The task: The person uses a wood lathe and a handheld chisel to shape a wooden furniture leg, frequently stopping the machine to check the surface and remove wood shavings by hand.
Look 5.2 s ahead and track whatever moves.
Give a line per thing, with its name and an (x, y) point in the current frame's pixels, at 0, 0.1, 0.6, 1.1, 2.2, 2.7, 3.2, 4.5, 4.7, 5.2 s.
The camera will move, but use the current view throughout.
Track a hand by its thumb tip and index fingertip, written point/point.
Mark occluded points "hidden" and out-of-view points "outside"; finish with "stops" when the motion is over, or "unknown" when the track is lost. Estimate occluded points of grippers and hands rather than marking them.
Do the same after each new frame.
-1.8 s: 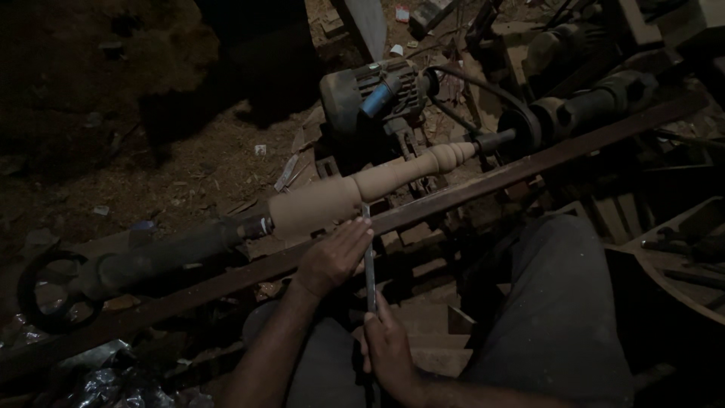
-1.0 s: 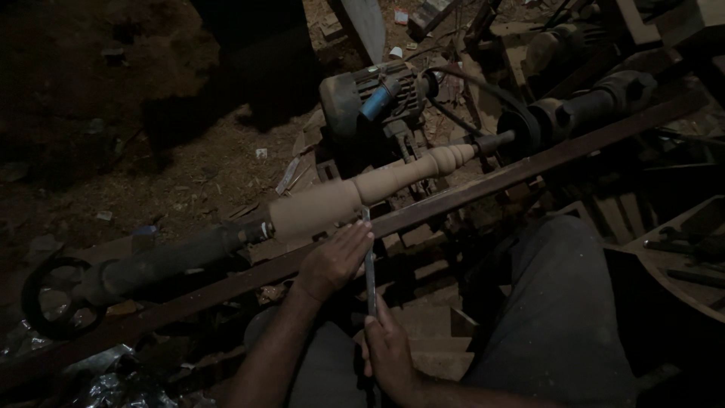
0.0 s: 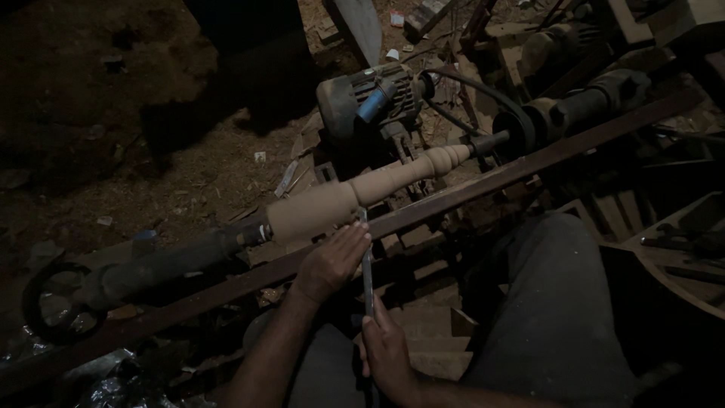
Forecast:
long metal turning chisel: (369, 303) (368, 302) (368, 302) (365, 302) (366, 304) (382, 304) (383, 301) (395, 292) (395, 292) (381, 299)
right hand: (367, 317)/(372, 290) (366, 315)/(372, 291) (365, 313)/(371, 289) (360, 313)/(366, 288) (360, 311)/(363, 286) (380, 312)/(382, 289) (381, 314)/(371, 290) (397, 301)/(390, 284) (398, 301)/(392, 283) (380, 308)/(375, 287)

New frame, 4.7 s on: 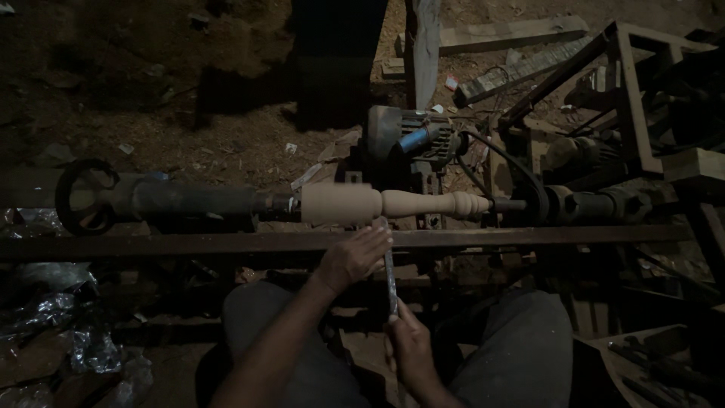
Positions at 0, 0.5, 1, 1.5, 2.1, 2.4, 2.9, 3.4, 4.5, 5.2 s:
long metal turning chisel: (393, 307) (380, 309) (365, 308) (363, 305) (371, 309) (371, 307) (371, 307) (375, 309) (379, 308) (373, 309)
right hand: (395, 316)/(391, 299) (379, 315)/(377, 297) (362, 311)/(359, 299) (357, 312)/(357, 293) (368, 314)/(375, 291) (368, 314)/(372, 290) (367, 315)/(378, 295) (370, 318)/(382, 295) (380, 315)/(375, 295) (369, 313)/(364, 299)

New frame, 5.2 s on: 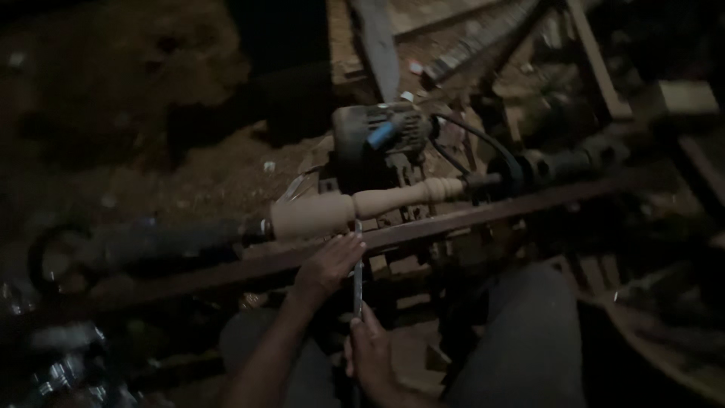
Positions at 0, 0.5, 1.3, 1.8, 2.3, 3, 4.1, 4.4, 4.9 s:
long metal turning chisel: (357, 309) (365, 309) (379, 307) (385, 305) (391, 303) (398, 299) (398, 310) (387, 307) (379, 310)
left hand: (348, 258)/(361, 240) (352, 260)/(361, 241) (358, 261)/(362, 240) (357, 260)/(363, 239) (360, 262)/(364, 239) (362, 260)/(366, 239) (369, 261)/(370, 240) (366, 268)/(368, 242) (360, 266)/(365, 242)
right hand: (353, 315)/(349, 301) (365, 315)/(360, 299) (381, 314)/(377, 298) (387, 310)/(382, 297) (394, 308)/(390, 294) (404, 304)/(398, 289) (395, 310)/(395, 288) (388, 313)/(387, 287) (379, 316)/(380, 286)

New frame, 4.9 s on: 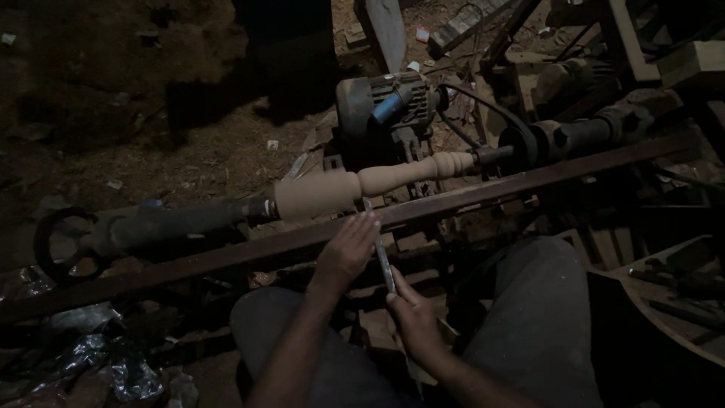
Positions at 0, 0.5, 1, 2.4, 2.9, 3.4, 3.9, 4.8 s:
long metal turning chisel: (391, 288) (381, 289) (379, 291) (390, 287) (397, 281) (401, 276) (387, 289) (364, 291)
left hand: (372, 244)/(377, 220) (366, 243)/(375, 221) (367, 248)/(375, 223) (369, 247)/(372, 221) (372, 245)/(372, 219) (373, 243)/(370, 219) (370, 254)/(370, 227) (357, 251)/(369, 225)
right hand: (391, 294)/(392, 264) (382, 298)/(387, 269) (378, 299)/(382, 269) (390, 294)/(392, 270) (399, 288)/(399, 265) (404, 285)/(400, 264) (386, 294)/(391, 276) (362, 296)/(374, 273)

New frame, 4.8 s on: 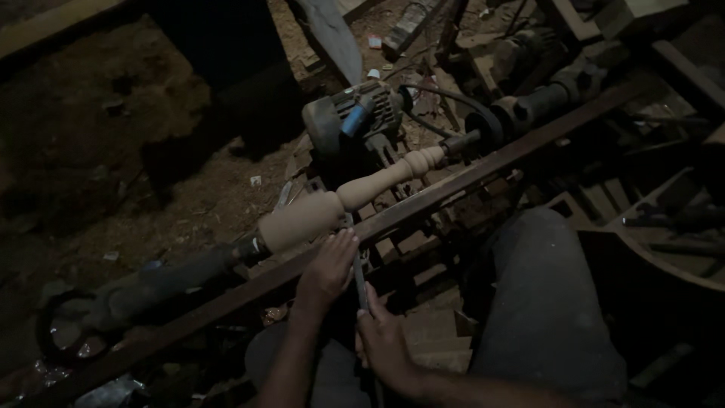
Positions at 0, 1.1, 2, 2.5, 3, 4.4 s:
long metal turning chisel: (364, 303) (360, 304) (360, 303) (369, 302) (389, 298) (369, 297)
right hand: (362, 308)/(371, 282) (357, 311)/(370, 286) (358, 310)/(367, 287) (367, 309)/(370, 286) (386, 304)/(387, 287) (366, 301)/(371, 277)

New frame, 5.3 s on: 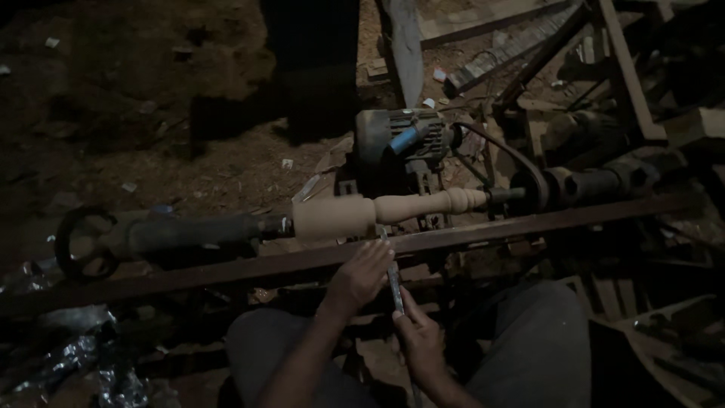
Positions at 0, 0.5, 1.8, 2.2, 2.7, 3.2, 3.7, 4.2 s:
long metal turning chisel: (399, 308) (402, 303) (405, 298) (390, 308) (385, 310) (382, 309) (388, 309) (394, 305)
left hand: (387, 276)/(391, 248) (386, 273)/(389, 247) (382, 275)/(388, 251) (374, 279)/(382, 254) (373, 277)/(382, 252) (371, 275)/(380, 250) (373, 275)/(380, 249) (377, 273)/(381, 249)
right hand: (397, 313)/(402, 289) (401, 309)/(405, 288) (410, 300)/(399, 288) (393, 309)/(392, 291) (387, 313)/(387, 292) (385, 310)/(385, 289) (391, 315)/(388, 293) (396, 309)/(394, 289)

